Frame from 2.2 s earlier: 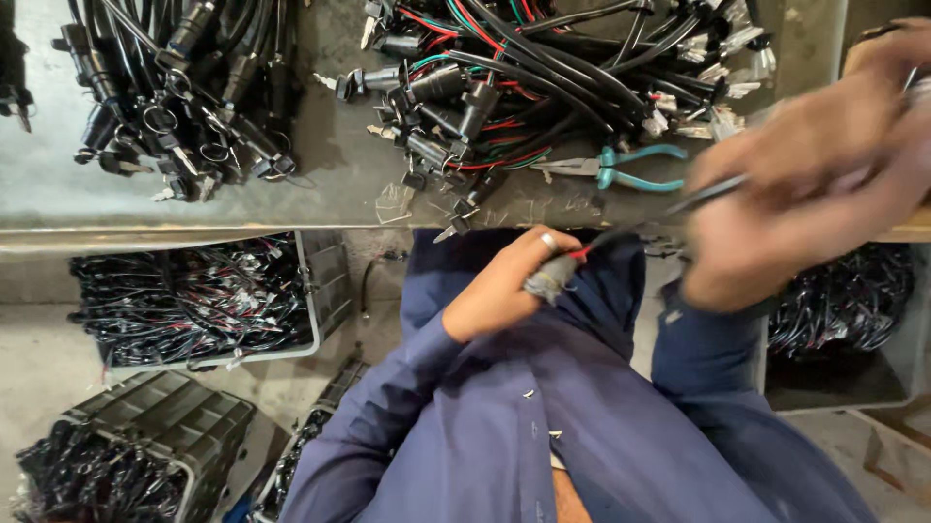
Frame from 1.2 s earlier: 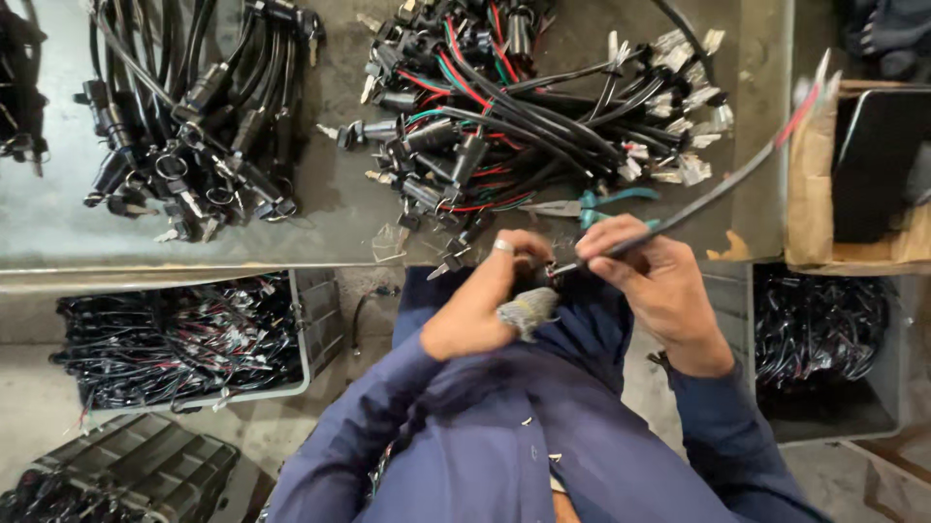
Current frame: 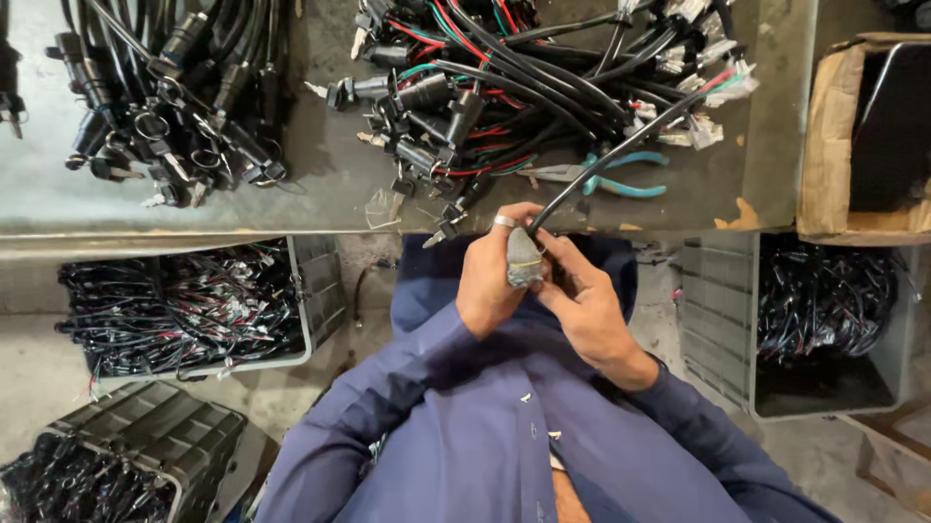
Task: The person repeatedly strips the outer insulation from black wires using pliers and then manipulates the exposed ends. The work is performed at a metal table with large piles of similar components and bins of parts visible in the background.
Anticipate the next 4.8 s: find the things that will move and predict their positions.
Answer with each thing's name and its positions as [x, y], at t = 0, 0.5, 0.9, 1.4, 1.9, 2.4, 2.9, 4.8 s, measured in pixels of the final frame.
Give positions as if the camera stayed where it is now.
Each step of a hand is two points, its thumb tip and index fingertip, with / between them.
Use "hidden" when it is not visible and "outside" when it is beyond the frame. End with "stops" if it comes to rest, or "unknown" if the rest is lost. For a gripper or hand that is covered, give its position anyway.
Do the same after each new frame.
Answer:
teal-handled needle-nose pliers: [594, 174] [594, 174] [601, 187] [574, 276] [582, 265] [573, 276] [565, 280] [598, 176]
key switch with black sleeved cable: [567, 192] [644, 220] [580, 189] [590, 234] [556, 236] [546, 218] [543, 211] hidden
left hand: [542, 252]/[534, 214] [572, 249]/[571, 225] [542, 231]/[529, 215] [528, 246]/[545, 230] [530, 284]/[535, 246] [524, 274]/[522, 255] [502, 282]/[501, 239] [452, 146]/[452, 113]
right hand: [534, 290]/[531, 238] [565, 270]/[554, 247] [608, 213]/[646, 175] [591, 313]/[575, 264] [592, 286]/[572, 239] [596, 298]/[575, 253] [569, 291]/[565, 273] [571, 276]/[563, 244]

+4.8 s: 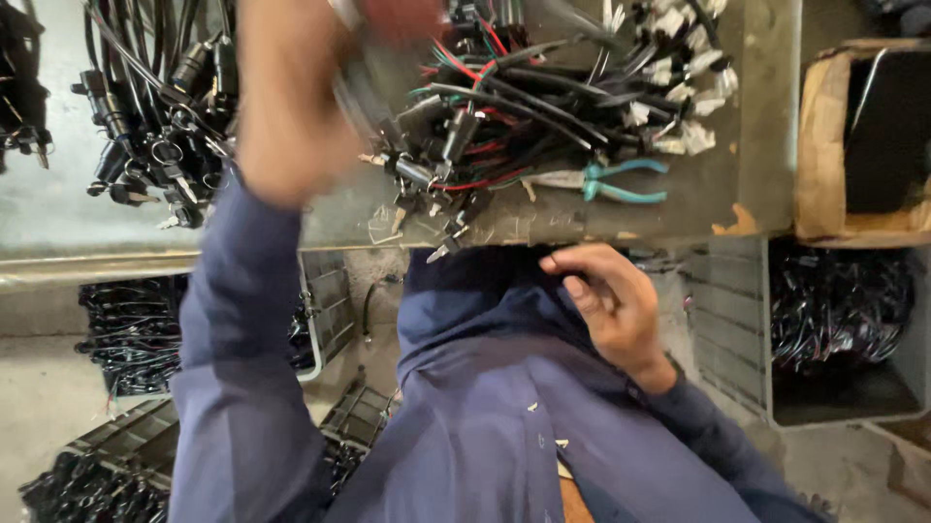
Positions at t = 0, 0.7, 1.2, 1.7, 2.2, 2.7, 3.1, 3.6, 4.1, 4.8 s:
teal-handled needle-nose pliers: [595, 182] [595, 182] [595, 182] [595, 182] [595, 182] [595, 182] [595, 182] [591, 185] [567, 282] [587, 273]
key switch with black sleeved cable: [400, 22] [640, 291] [610, 242] [619, 237] [575, 187] [550, 195] [584, 228] [546, 190] [557, 206] [553, 217]
left hand: [449, 138]/[447, 105] [579, 317]/[594, 291] [554, 279]/[563, 262] [549, 271]/[556, 235] [532, 258]/[527, 221] [524, 252]/[521, 217] [566, 274]/[565, 235] [511, 237]/[509, 218] [520, 236]/[526, 209] [528, 283]/[531, 242]
right hand: [573, 270]/[566, 238] [832, 219]/[738, 256] [704, 199]/[651, 209] [570, 262]/[584, 226] [560, 249]/[570, 206] [531, 282]/[525, 240] [557, 282]/[549, 261] [595, 212]/[624, 170] [572, 314]/[559, 266] [596, 298]/[579, 250]

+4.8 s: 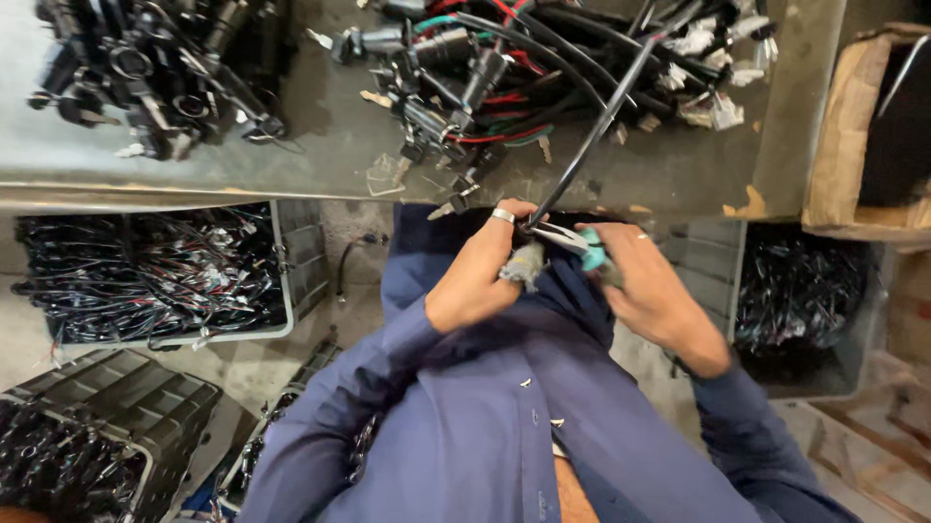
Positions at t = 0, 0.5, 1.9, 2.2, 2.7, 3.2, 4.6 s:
teal-handled needle-nose pliers: [589, 250] [571, 256] [572, 269] [557, 260] [586, 163] [601, 150] [601, 150]
key switch with black sleeved cable: [559, 189] [539, 197] [570, 223] [553, 194] hidden hidden hidden
key switch with black sleeved cable: hidden hidden hidden hidden hidden outside [634, 224]
left hand: [528, 257]/[534, 214] [523, 249]/[518, 228] [540, 285]/[557, 236] [508, 271]/[507, 192] [248, 56]/outside [394, 6]/outside [556, 274]/[572, 258]
right hand: [596, 275]/[583, 225] [587, 279]/[568, 234] [549, 269]/[548, 250] [547, 266]/[551, 240] [583, 200]/[605, 147] [580, 200]/[572, 177] [872, 126]/[783, 161]

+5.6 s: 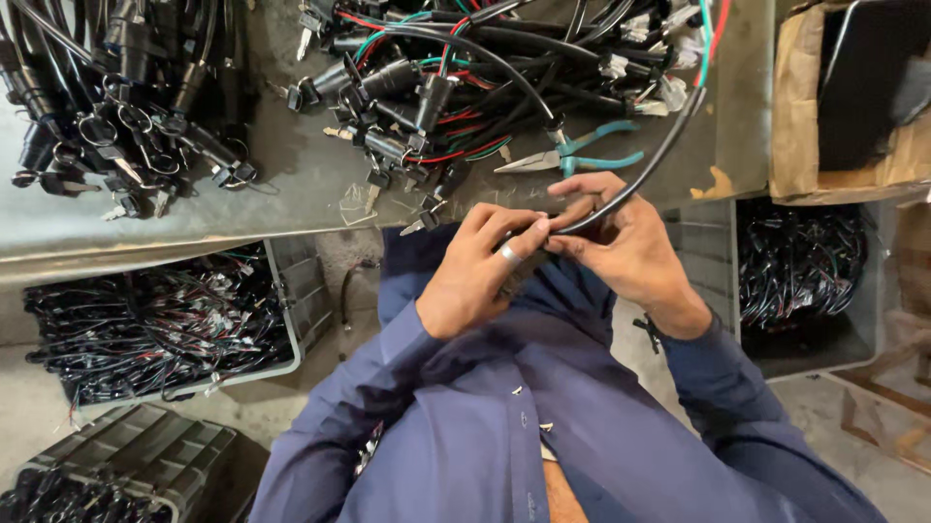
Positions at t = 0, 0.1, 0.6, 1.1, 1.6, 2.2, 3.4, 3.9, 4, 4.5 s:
teal-handled needle-nose pliers: [567, 157] [567, 157] [567, 157] [567, 157] [567, 157] [626, 219] [558, 256] [547, 257] [547, 256] [531, 270]
key switch with black sleeved cable: [594, 216] [597, 217] [539, 171] [541, 184] [584, 214] [529, 182] [528, 193] [526, 194] [525, 191] [521, 200]
left hand: [509, 285]/[546, 225] [517, 278]/[547, 225] [511, 226]/[522, 197] [507, 244]/[514, 202] [548, 231]/[565, 210] [502, 222]/[496, 209] [514, 254]/[508, 232] [494, 268]/[488, 224] [489, 266]/[484, 228] [476, 271]/[474, 227]
right hand: [559, 244]/[564, 193] [551, 242]/[559, 188] [535, 253]/[536, 205] [522, 279]/[517, 228] [551, 260]/[544, 233] [595, 250]/[618, 216] [586, 279]/[564, 234] [562, 273]/[549, 247] [561, 270]/[551, 246] [534, 295]/[533, 267]

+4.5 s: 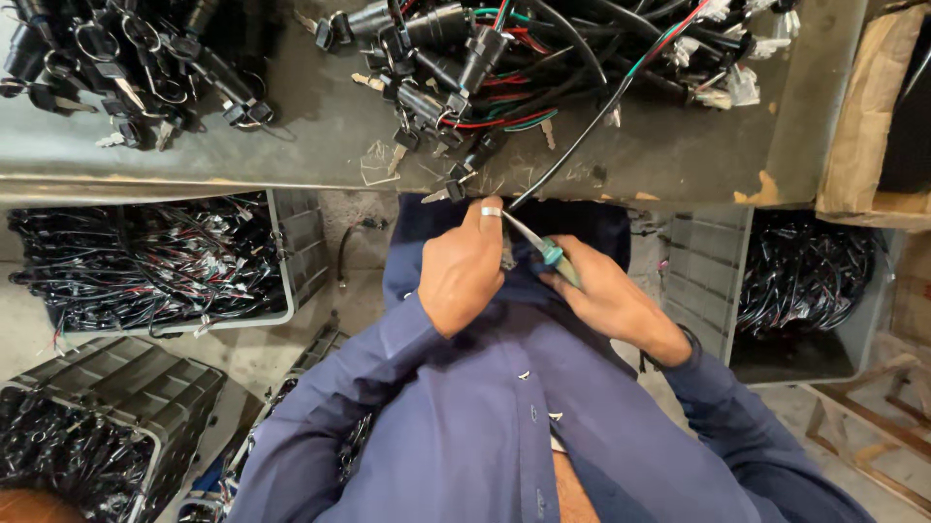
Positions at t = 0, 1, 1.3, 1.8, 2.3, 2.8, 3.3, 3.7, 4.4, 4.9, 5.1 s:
teal-handled needle-nose pliers: [551, 253] [610, 226] [579, 151] [646, 134] stops
key switch with black sleeved cable: [547, 176] [270, 120] hidden hidden hidden hidden hidden hidden hidden hidden hidden
key switch with black sleeved cable: [375, 17] [375, 17] outside outside [669, 227] [658, 227] [623, 215] [631, 203] [629, 195] [577, 159] [567, 145]
left hand: [489, 247]/[493, 200] [320, 137]/[279, 81] outside outside [586, 275]/[601, 246] [584, 275]/[601, 255] [536, 235]/[554, 217] [553, 223]/[560, 227] [555, 230]/[565, 185] [535, 211]/[533, 178] [523, 204]/[529, 170]
right hand: [546, 278]/[548, 248] [577, 220]/[597, 196] [600, 195]/[600, 145] [580, 202]/[582, 176] outside outside/[849, 196] [782, 196]/[697, 191] [671, 218]/[637, 194] [573, 212]/[600, 173] [563, 240]/[567, 201] [544, 248]/[545, 201]

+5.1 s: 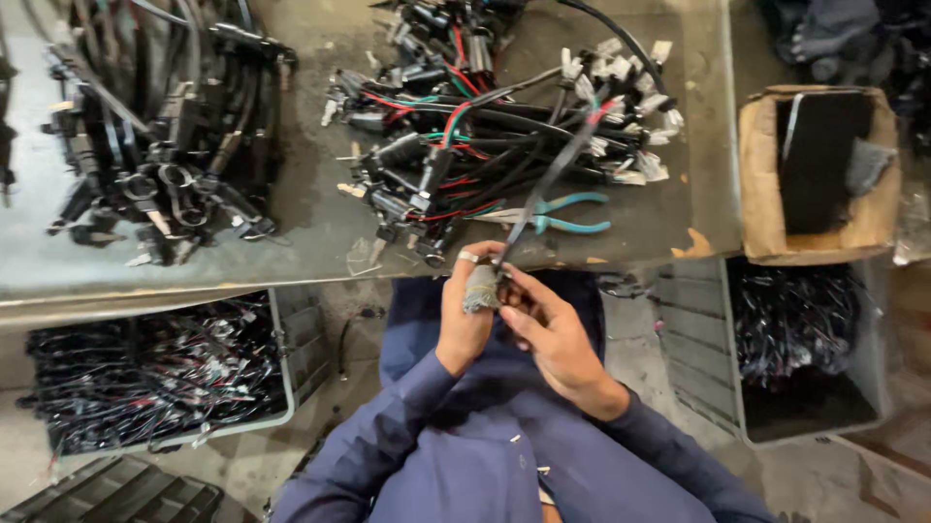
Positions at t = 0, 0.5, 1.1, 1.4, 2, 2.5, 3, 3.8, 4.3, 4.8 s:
teal-handled needle-nose pliers: [543, 215] [543, 215] [564, 231] [541, 297] [541, 304] [556, 296] [545, 301] [531, 307] [550, 224] [569, 208]
key switch with black sleeved cable: [521, 225] [550, 274] [486, 226] [511, 233] [535, 284] [527, 247] [518, 248] [523, 251] [212, 136] [234, 102]
left hand: [495, 276]/[495, 248] [526, 295]/[537, 270] [471, 258]/[470, 250] [499, 275]/[499, 244] [511, 302]/[516, 273] [511, 312]/[512, 273] [509, 308]/[504, 293] [494, 312]/[491, 277] [276, 197]/[264, 159] [313, 84]/[332, 54]
right hand: [519, 310]/[514, 271] [533, 315]/[527, 294] [551, 258]/[573, 228] [545, 343]/[528, 287] [559, 312]/[543, 280] [576, 317]/[558, 273] [571, 322]/[551, 289] [535, 327]/[533, 304] [554, 257]/[568, 217] [578, 235]/[575, 201]

